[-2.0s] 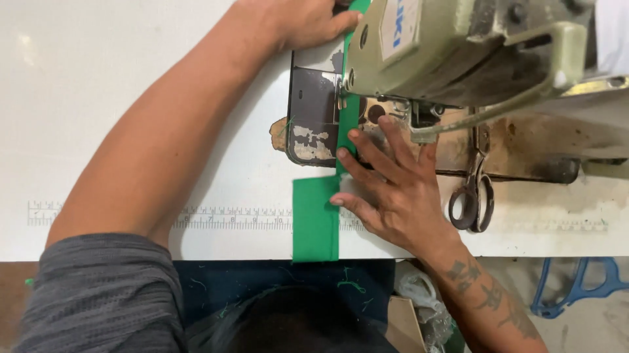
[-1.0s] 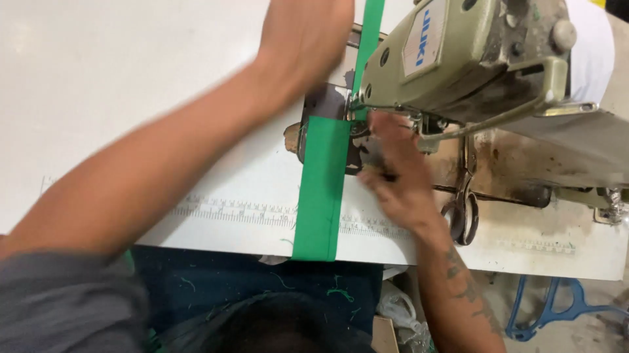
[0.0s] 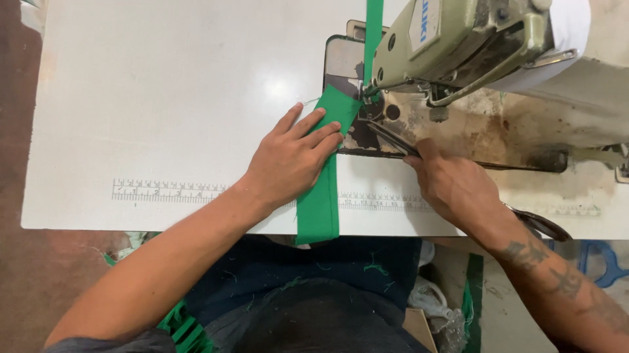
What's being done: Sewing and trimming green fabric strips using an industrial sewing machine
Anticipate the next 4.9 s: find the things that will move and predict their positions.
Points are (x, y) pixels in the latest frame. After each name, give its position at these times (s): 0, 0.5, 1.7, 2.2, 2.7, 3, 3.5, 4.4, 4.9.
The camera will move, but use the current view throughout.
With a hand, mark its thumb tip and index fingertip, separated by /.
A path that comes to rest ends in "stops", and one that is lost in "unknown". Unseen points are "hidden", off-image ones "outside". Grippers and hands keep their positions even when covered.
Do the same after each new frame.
large metal scissors: (457, 178) (444, 174) (508, 161) stops
wide green fabric strip: (318, 196) (319, 202) (407, 205) (381, 209) (366, 217) (356, 213) (350, 212) (339, 206) (340, 205)
left hand: (331, 146)/(339, 137) (338, 160)/(339, 152) (312, 170)/(316, 138) (316, 218)/(324, 190) (324, 230)/(326, 209) (315, 214)/(316, 214) (315, 209)/(301, 201) (329, 245)/(320, 223) (329, 240)/(317, 213)
right hand: (413, 163)/(425, 158) (398, 139)/(407, 142) (479, 255)/(479, 245) (335, 241)/(350, 211) (363, 242)/(368, 228) (368, 237)/(371, 233) (373, 236)/(361, 227) (351, 234)/(330, 218) (358, 234)/(337, 223)

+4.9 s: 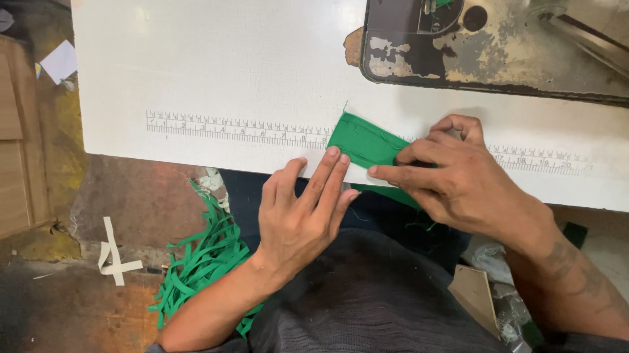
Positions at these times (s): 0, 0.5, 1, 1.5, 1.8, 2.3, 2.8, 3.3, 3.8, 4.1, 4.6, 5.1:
wide green fabric strip: (378, 149) (373, 157) (387, 173) (388, 176) (388, 176) (387, 177) (387, 176) (384, 181) (383, 168) (384, 164) (391, 162) (392, 162)
left hand: (356, 189)/(344, 157) (328, 69)/(320, 46) (382, 165)/(377, 126) (383, 176)/(382, 126) (382, 176)/(381, 125) (383, 176)/(380, 126) (385, 172)/(374, 127) (384, 182)/(378, 126) (385, 179)/(380, 122) (390, 177)/(380, 122) (393, 181)/(387, 124) (392, 180)/(385, 124)
right hand: (395, 186)/(369, 170) (339, 114)/(331, 90) (392, 227)/(392, 205) (397, 203)/(395, 180) (401, 163)/(408, 159) (430, 155)/(411, 131) (385, 232)/(407, 201) (374, 240)/(369, 219) (376, 178)/(391, 123) (378, 172)/(384, 120) (384, 173)/(394, 116) (380, 170)/(388, 115)

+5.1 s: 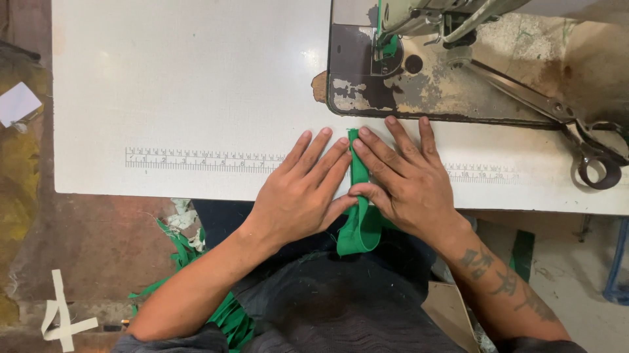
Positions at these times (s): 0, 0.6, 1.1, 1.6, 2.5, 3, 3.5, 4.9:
wide green fabric strip: (361, 182) (365, 173) (382, 134) (380, 134) (381, 133) (384, 139) (383, 168) (383, 173)
left hand: (363, 198)/(352, 150) (368, 187)/(362, 151) (386, 125)/(379, 86) (383, 135)/(376, 95) (385, 121)/(380, 81) (385, 113)/(382, 72) (372, 207)/(363, 180) (367, 200)/(379, 162)
right hand: (351, 191)/(353, 142) (361, 177)/(364, 134) (384, 118)/(383, 78) (397, 77)/(392, 70) (381, 117)/(384, 71) (392, 107)/(397, 67) (395, 204)/(408, 171) (378, 175)/(387, 124)

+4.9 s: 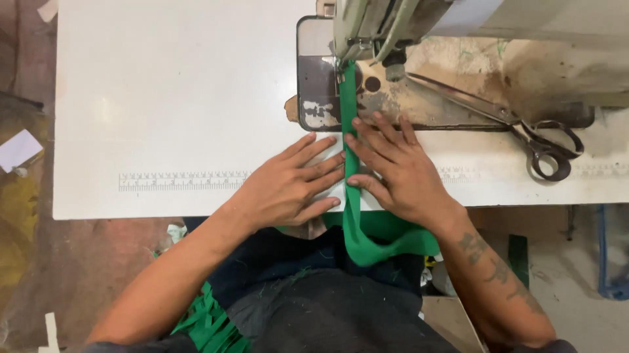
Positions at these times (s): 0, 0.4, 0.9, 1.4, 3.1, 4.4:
wide green fabric strip: (352, 176) (351, 177) (350, 175) (350, 173) hidden (342, 189)
left hand: (340, 202)/(348, 167) (336, 205)/(349, 171) (336, 208)/(349, 175) (336, 214)/(347, 181) (525, 307)/(551, 297) (324, 213)/(335, 187)
right hand: (350, 179)/(349, 132) (352, 179)/(350, 134) (350, 181)/(348, 135) (346, 190)/(344, 145) unknown

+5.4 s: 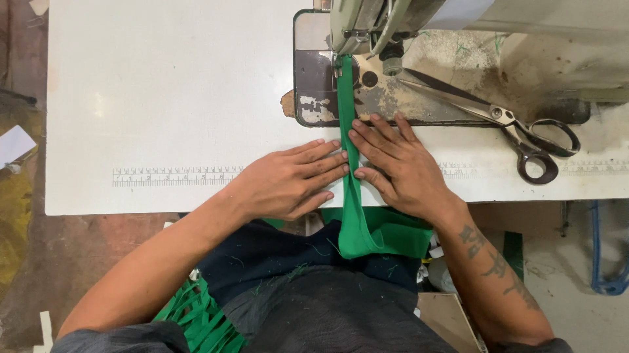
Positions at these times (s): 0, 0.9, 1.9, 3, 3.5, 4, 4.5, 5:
wide green fabric strip: (352, 172) (353, 173) (349, 140) (349, 168) (347, 178) (348, 173) (346, 168) (346, 150)
left hand: (332, 200)/(351, 168) (345, 204)/(353, 171) (340, 166)/(344, 150) (345, 212)/(346, 204) (334, 189)/(344, 161) (336, 198)/(347, 168) (332, 195)/(344, 173) (333, 178)/(343, 155)
right hand: (358, 173)/(350, 134) (347, 180)/(343, 137) (339, 160)/(341, 107) (357, 225)/(339, 186) (348, 290)/(339, 228) (346, 218)/(361, 218) (346, 176)/(343, 126) (344, 179)/(341, 120)

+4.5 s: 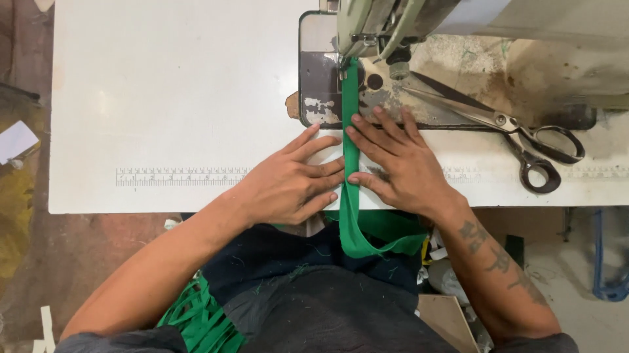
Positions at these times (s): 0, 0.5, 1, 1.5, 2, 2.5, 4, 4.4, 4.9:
wide green fabric strip: (351, 172) (351, 154) (348, 150) (356, 171) (354, 164) (351, 179) (359, 173) (355, 166) (356, 176)
left hand: (336, 199)/(348, 176) (338, 181)/(347, 158) (335, 148)/(349, 129) (348, 207)/(336, 180) (349, 212)/(352, 201) (328, 189)/(314, 160) (349, 237)/(350, 220) (348, 237)/(345, 228) (339, 190)/(352, 162)
right hand: (350, 179)/(348, 129) (348, 183)/(346, 123) (356, 161)/(371, 116) (364, 214)/(369, 179) (369, 220)/(353, 183) (442, 116)/(472, 107) (368, 215)/(369, 203) (360, 223)/(346, 187) (351, 222)/(350, 181)

